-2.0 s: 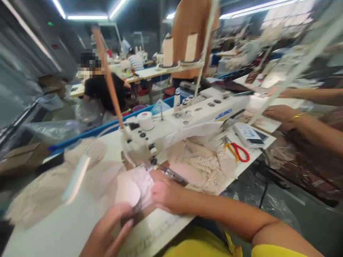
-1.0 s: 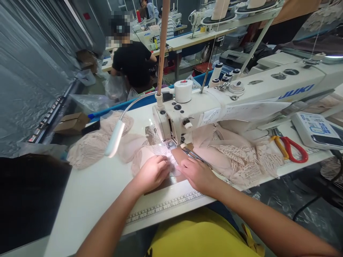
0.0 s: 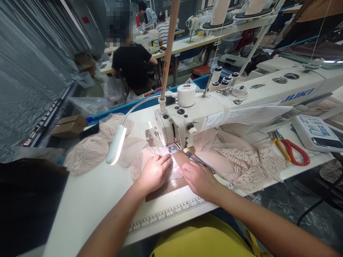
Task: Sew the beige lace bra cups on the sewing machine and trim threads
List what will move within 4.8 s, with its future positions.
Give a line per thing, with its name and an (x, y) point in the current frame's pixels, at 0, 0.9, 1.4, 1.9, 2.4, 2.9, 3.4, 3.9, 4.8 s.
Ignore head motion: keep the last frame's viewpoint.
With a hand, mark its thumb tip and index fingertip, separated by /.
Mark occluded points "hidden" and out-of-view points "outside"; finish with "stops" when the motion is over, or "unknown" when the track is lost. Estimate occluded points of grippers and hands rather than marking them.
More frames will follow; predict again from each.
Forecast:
beige lace bra piece with two cups: (150, 161) (147, 154) (145, 149) (145, 148) (128, 159) (161, 175) (158, 173) (169, 190) (169, 193)
small metal thread snips: (198, 161) hidden hidden hidden (187, 151) (190, 165) (186, 219) (186, 168) (177, 167)
left hand: (168, 167)/(173, 161) (164, 163)/(171, 159) (159, 157)/(167, 151) (160, 159)/(161, 150) (145, 157)/(150, 155) (162, 178)/(165, 171) (153, 158)/(152, 151) (171, 172)/(167, 171) (167, 169)/(162, 172)
right hand: (186, 175)/(180, 174) (182, 167)/(175, 166) (179, 162)/(171, 158) (185, 161)/(179, 158) (202, 163)/(190, 160) (195, 165)/(196, 171) (191, 220)/(199, 223) (182, 174)/(185, 176) (173, 170)/(184, 171)

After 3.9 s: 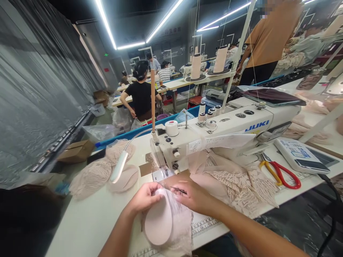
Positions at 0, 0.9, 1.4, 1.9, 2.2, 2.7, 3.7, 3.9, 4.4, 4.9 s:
beige lace bra piece with two cups: (163, 214) (163, 217) (163, 216) (163, 218) (161, 217) (162, 220) (168, 220) (170, 219) (169, 219) (169, 224)
small metal thread snips: (179, 191) (171, 189) (171, 188) (172, 184) (171, 184) (169, 191) (171, 190) (174, 190) (175, 192) (171, 191)
left hand: (165, 194)/(163, 195) (162, 192)/(158, 195) (157, 191)/(159, 187) (166, 195)/(163, 196) (164, 193)/(165, 196) (167, 197)/(162, 205) (155, 201)/(159, 190) (146, 194)/(150, 184) (159, 203)/(160, 201) (163, 196)/(164, 202)
right hand: (175, 196)/(178, 198) (168, 192)/(178, 194) (169, 192)/(172, 196) (167, 185)/(172, 192) (171, 184)/(169, 186) (166, 195)/(164, 194) (167, 196)/(168, 196) (170, 194)/(173, 199) (171, 197)/(173, 201) (167, 194)/(164, 192)

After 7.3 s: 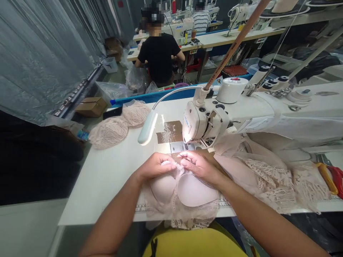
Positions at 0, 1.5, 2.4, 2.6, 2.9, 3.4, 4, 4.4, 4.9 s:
beige lace bra piece with two cups: (181, 191) (185, 192) (183, 192) (184, 193) (183, 193) (184, 194) stops
small metal thread snips: (186, 158) (184, 163) (184, 164) (184, 163) (186, 163) (186, 161) (182, 164) (183, 164) (179, 161)
right hand: (183, 160)/(179, 161) (176, 163)/(180, 168) (178, 165)/(175, 163) (177, 164)/(176, 166) (181, 165)/(180, 163) (179, 162)/(179, 163) (181, 164)/(179, 163) (179, 164)/(179, 166) (177, 165)/(176, 157)

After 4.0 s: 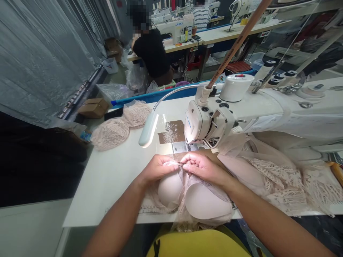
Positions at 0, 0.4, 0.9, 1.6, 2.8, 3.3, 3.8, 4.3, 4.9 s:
beige lace bra piece with two cups: (186, 196) (187, 197) (188, 198) (196, 188) (198, 189) (198, 188) (198, 188) (196, 190) (153, 182)
small metal thread snips: (185, 165) (186, 165) (182, 162) (206, 159) (193, 164) (193, 165) (194, 165) (230, 187) (169, 161)
left hand: (179, 167)/(178, 169) (183, 170)/(179, 173) (184, 170)/(181, 173) (180, 157)/(179, 150) (183, 158)/(190, 151) (186, 158)/(190, 151) (185, 156)/(189, 151) (182, 156)/(187, 147) (139, 167)/(138, 168)
right hand: (183, 165)/(182, 164) (182, 165)/(181, 167) (180, 166)/(178, 157) (200, 160)/(207, 165) (200, 166)/(191, 156) (201, 166)/(191, 156) (201, 164)/(190, 154) (221, 193)/(224, 190) (167, 163)/(163, 166)

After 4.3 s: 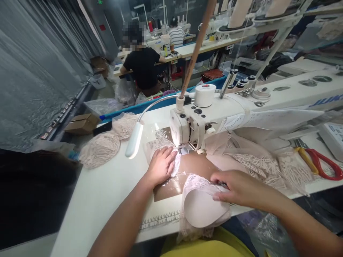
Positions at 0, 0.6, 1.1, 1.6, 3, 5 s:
beige lace bra piece with two cups: (190, 194) (150, 191) (113, 134) (109, 140) stops
small metal thread snips: (220, 185) (158, 170) hidden hidden (253, 167) hidden
beige lace bra piece with two cups: hidden hidden hidden (236, 154) hidden (153, 215)
left hand: (174, 162)/(177, 152) (132, 180)/(131, 181) (97, 146)/(97, 146) unknown
right hand: (213, 193)/(216, 189) (157, 171)/(155, 175) (131, 140)/(122, 139) (241, 159)/(236, 152) (250, 168)/(239, 159) (166, 211)/(167, 210)

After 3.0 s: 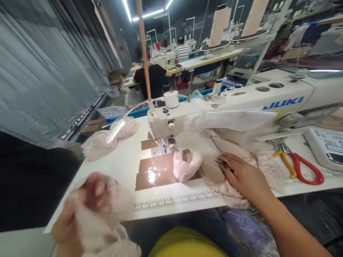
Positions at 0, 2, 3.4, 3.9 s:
small metal thread snips: (225, 166) hidden (175, 171) hidden
beige lace bra piece with two cups: hidden (124, 192) (141, 202) (172, 176)
right hand: (222, 166)/(216, 158) (135, 190)/(138, 192) (146, 196)/(156, 195) (157, 208)/(160, 211)

